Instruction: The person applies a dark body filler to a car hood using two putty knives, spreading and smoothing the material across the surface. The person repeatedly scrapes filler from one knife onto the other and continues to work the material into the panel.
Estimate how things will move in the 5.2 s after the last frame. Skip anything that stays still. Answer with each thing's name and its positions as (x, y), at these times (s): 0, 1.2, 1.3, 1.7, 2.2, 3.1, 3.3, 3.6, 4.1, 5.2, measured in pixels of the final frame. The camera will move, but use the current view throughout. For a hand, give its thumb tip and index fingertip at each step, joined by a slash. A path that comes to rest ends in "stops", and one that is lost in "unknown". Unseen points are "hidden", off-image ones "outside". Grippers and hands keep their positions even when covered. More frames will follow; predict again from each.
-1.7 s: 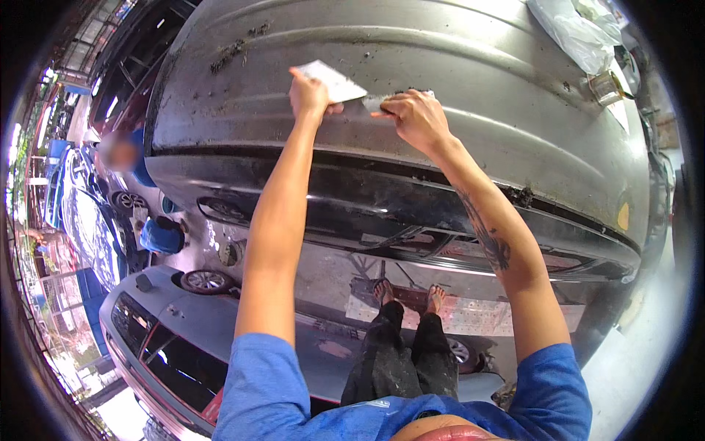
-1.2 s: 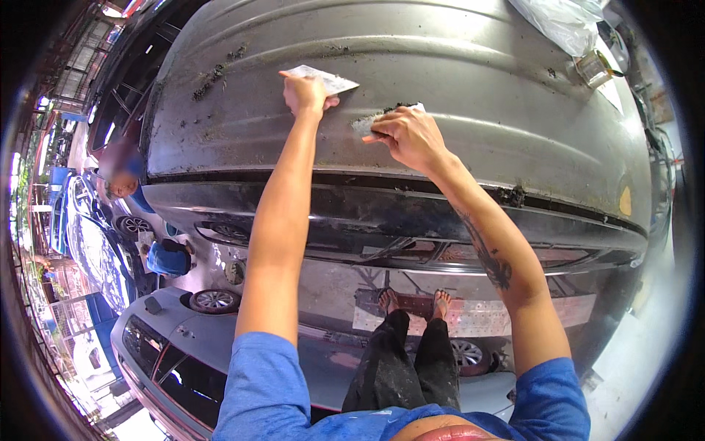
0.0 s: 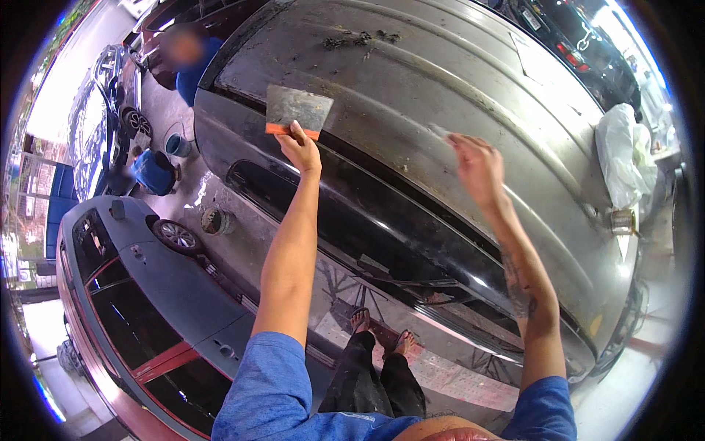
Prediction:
orange-handled steel putty knife: (296, 112) (270, 153) (272, 153) (273, 153) (278, 153) (289, 132) (293, 140) (291, 145) (291, 142) (300, 134)
red-orange-handled steel putty knife: (449, 137) (291, 68) (297, 95) (292, 106) (276, 96) (338, 31) (357, 17) (342, 28) (355, 5) (283, 18)
left hand: (295, 120)/(284, 123) (278, 149)/(281, 140) (281, 146)/(283, 140) (281, 150)/(286, 141) (285, 148)/(285, 141) (301, 133)/(302, 133) (303, 137)/(300, 139) (304, 144)/(300, 147) (303, 142)/(302, 143) (311, 130)/(305, 136)
right hand: (456, 148)/(448, 138) (292, 75)/(294, 76) (301, 96)/(298, 96) (306, 110)/(300, 107) (287, 98)/(278, 100) (336, 30)/(337, 25) (357, 14)/(355, 12) (341, 23)/(342, 22) (351, 2)/(355, 2) (283, 21)/(287, 18)

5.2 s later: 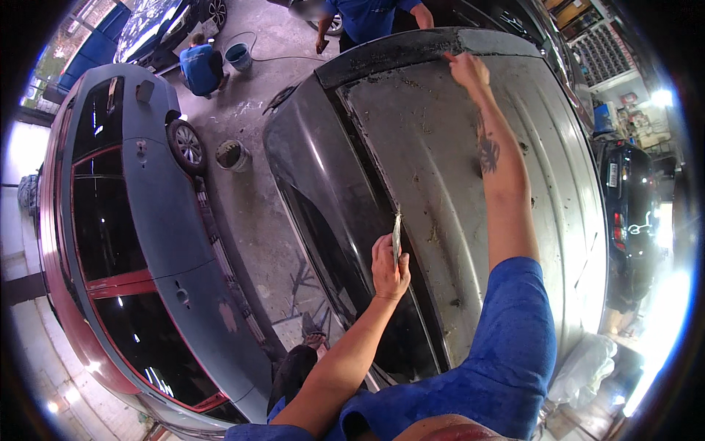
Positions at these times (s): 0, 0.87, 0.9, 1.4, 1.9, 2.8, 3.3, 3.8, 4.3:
red-orange-handled steel putty knife: (454, 58) (430, 101) (428, 112) (486, 178) (462, 141) (465, 149) (496, 129) (486, 151) (481, 141)
right hand: (452, 63)/(456, 61) (434, 103)/(430, 98) (433, 111)/(429, 106) (483, 169)/(486, 166) (453, 124)/(462, 118) (458, 132)/(468, 130) (497, 120)/(505, 117) (475, 141)/(478, 141) (467, 145)/(469, 145)

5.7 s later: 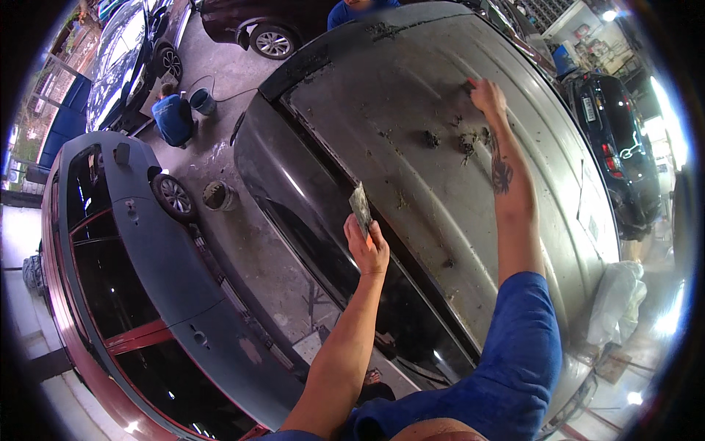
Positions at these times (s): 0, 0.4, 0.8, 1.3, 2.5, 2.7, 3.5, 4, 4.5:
red-orange-handled steel putty knife: (473, 94) (449, 142) (427, 127) (386, 99) (394, 103) (394, 136) (462, 150) (517, 140) (488, 212)
left hand: (372, 221)/(360, 213) (375, 218)/(365, 209) (379, 220)/(367, 211) (380, 217)/(369, 212) (373, 212)/(362, 209) (371, 211)/(360, 209) (366, 214)/(355, 209) (367, 214)/(345, 208) (366, 210)/(358, 208)
right hand: (476, 91)/(477, 88) (454, 141)/(452, 137) (430, 130)/(428, 127) (388, 101)/(390, 98) (398, 108)/(399, 101) (398, 148)/(400, 141) (466, 153)/(458, 147) (516, 128)/(520, 125) (488, 211)/(487, 203)

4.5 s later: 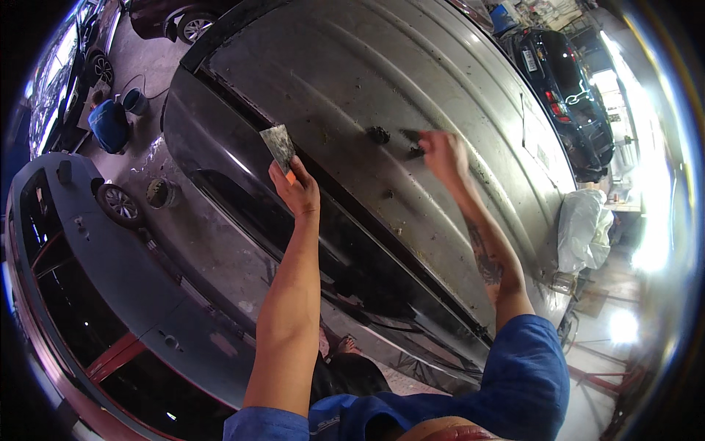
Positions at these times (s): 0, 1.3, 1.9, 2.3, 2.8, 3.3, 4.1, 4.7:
red-orange-handled steel putty knife: (424, 143) (443, 95) (447, 92) (448, 97) (404, 118) (405, 117) (385, 150) hidden
left hand: (293, 157)/(286, 157) (290, 160)/(283, 164) (291, 155)/(268, 158) (291, 162)/(277, 164) (291, 155)/(279, 157) (295, 150)/(282, 154) (296, 152)/(291, 155) (285, 149)/(272, 151)
right hand: (425, 142)/(422, 135) (439, 82)/(445, 73) (443, 80)/(452, 71) (441, 86)/(446, 75) (412, 129)/(407, 120) (405, 126)/(406, 123) (398, 157)/(390, 154) (300, 107)/(301, 97)

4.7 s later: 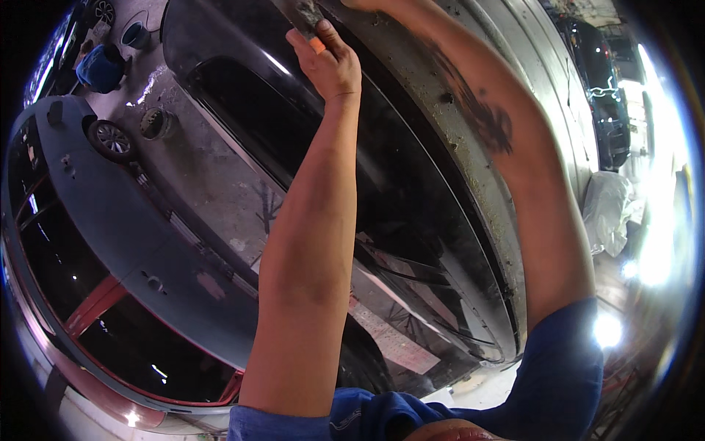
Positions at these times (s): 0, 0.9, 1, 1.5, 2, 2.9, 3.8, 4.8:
orange-handled steel putty knife: (304, 18) (313, 30) (309, 21) (307, 18) (301, 16) (320, 211) (383, 173) (454, 131)
red-orange-handled steel putty knife: hidden hidden (422, 52) (516, 129) (472, 99) (459, 173) (520, 175) (489, 145)
left hand: (322, 21)/(302, 28) (319, 20)/(310, 21) (327, 19)/(308, 20) (327, 20)/(310, 22) (316, 22)/(295, 16) (304, 219)/(293, 201) (375, 167)/(365, 147) (461, 128)/(456, 114)
right hand: outside (391, 7)/outside (433, 48)/(423, 45) (527, 135)/(512, 120) (482, 114)/(477, 109) (457, 191)/(457, 184) (527, 170)/(537, 159) (497, 130)/(505, 119)

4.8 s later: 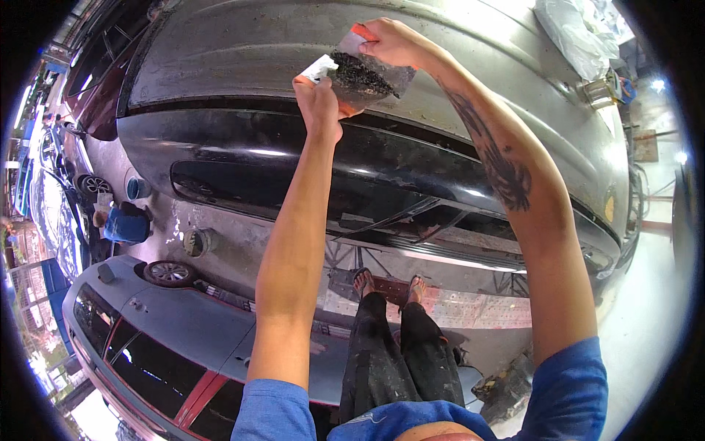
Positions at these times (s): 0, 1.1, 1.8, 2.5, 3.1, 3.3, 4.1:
orange-handled steel putty knife: (328, 84) (528, 108) (576, 142) (581, 139) (575, 53) (582, 30) outside
red-orange-handled steel putty knife: (372, 65) (564, 131) (594, 118) (580, 174) (568, 118) (563, 117) (559, 121)
left hand: (328, 77)/(319, 72) (518, 94)/(513, 83) (564, 126)/(566, 121) (574, 122)/(576, 119) (564, 43)/(574, 45) (572, 20)/(581, 29) (564, 5)/(561, 1)
right hand: (361, 50)/(364, 36) (563, 138)/(566, 127) (589, 114)/(582, 110) (582, 145)/(572, 139) (578, 119)/(578, 127) (572, 117)/(573, 128) (567, 122)/(569, 134)

